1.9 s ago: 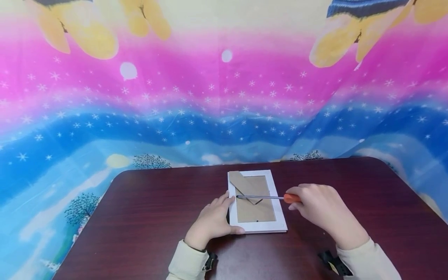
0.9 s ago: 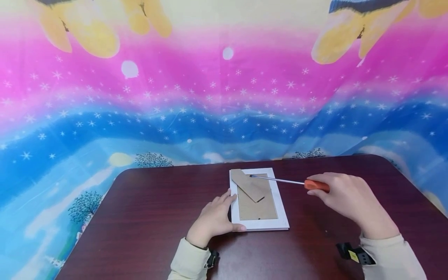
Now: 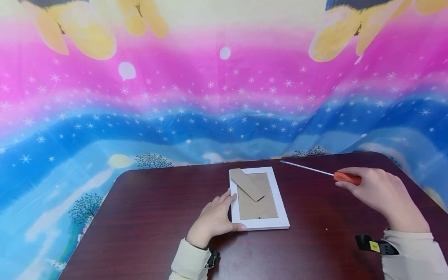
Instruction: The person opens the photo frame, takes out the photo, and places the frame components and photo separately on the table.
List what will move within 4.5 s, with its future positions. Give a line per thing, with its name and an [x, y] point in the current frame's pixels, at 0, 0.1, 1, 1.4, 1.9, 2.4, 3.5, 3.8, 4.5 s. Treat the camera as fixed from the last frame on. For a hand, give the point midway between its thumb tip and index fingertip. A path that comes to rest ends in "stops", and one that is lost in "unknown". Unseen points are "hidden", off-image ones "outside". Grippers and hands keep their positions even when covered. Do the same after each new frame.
orange-handled screwdriver: [336, 176] [338, 177] [350, 183] [352, 186] [355, 189] [356, 192] stops
right hand: [340, 179] [342, 179] [357, 187] [360, 189] [362, 194] [365, 198] [362, 197] [360, 193] [328, 190]

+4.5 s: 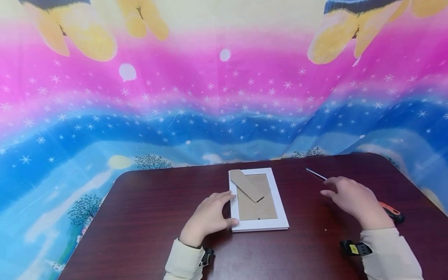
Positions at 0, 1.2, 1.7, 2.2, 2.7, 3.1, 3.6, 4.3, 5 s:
white picture frame: [258, 198] [258, 198] [256, 198] [257, 198] [257, 194] [258, 189] [259, 189] [260, 197] [262, 205]
brown backing board with stand: [256, 196] [255, 196] [255, 197] [255, 195] [257, 191] [257, 187] [257, 186] [254, 191] hidden
left hand: [239, 209] [239, 216] [242, 218] [244, 218] [244, 214] [245, 206] [243, 202] [234, 200] [239, 207]
right hand: [327, 191] [280, 210] [277, 213] [276, 214] [278, 212] [282, 205] [284, 200] [282, 203] [286, 208]

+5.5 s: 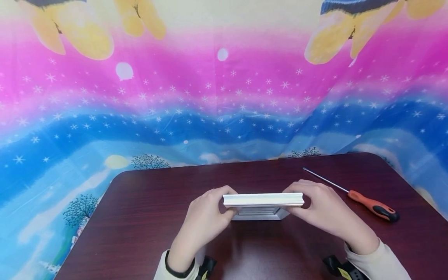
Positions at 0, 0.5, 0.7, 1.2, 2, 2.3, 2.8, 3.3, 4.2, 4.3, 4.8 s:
white picture frame: [261, 205] [260, 202] [259, 201] [259, 198] [257, 193] [256, 193] [254, 198] [256, 204] [257, 212] stops
photo of a potted plant: hidden [258, 204] [257, 203] [257, 200] [256, 194] [256, 194] [254, 198] [255, 204] [255, 211] stops
clear plastic sheet: hidden [258, 204] [257, 203] [257, 200] [256, 194] [256, 194] [254, 198] [255, 204] [255, 211] stops
left hand: [241, 207] [239, 203] [239, 202] [240, 202] [236, 194] [237, 192] [239, 194] [240, 200] [235, 204] stops
right hand: [285, 206] [278, 200] [276, 199] [276, 198] [279, 191] [281, 187] [279, 186] [278, 191] [275, 201] stops

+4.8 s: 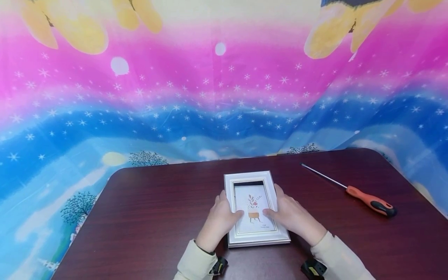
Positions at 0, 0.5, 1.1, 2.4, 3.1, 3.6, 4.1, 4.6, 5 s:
white picture frame: [255, 208] [254, 208] [257, 204] [226, 207] [194, 215] [171, 216] [155, 211] [146, 205] [139, 200]
left hand: [234, 201] [232, 201] [232, 200] [205, 198] [173, 206] [150, 209] [136, 206] [126, 200] [120, 198]
right hand: [273, 198] [273, 197] [274, 193] [288, 201] [301, 197] [307, 197] stops

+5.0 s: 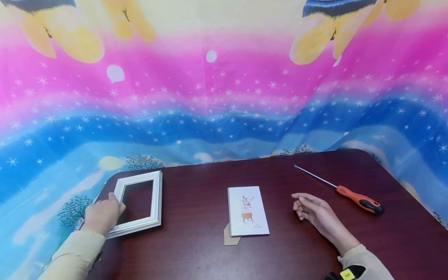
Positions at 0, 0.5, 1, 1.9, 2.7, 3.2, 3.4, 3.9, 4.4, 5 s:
left hand: [116, 201] [116, 202] [117, 206] [115, 202] [140, 192] [176, 200] [190, 205] [217, 210] [232, 219] [232, 223]

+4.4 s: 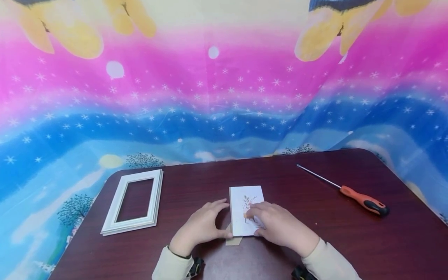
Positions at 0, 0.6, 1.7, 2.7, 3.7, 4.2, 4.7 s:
photo of a potted plant: [248, 209] [248, 209] [248, 209] [249, 209] [238, 224] [253, 216] hidden
clear plastic sheet: [250, 209] [251, 208] [265, 200] [263, 196] stops
right hand: [253, 227] [253, 226] [271, 216] [247, 229] [241, 227] [266, 198] unknown

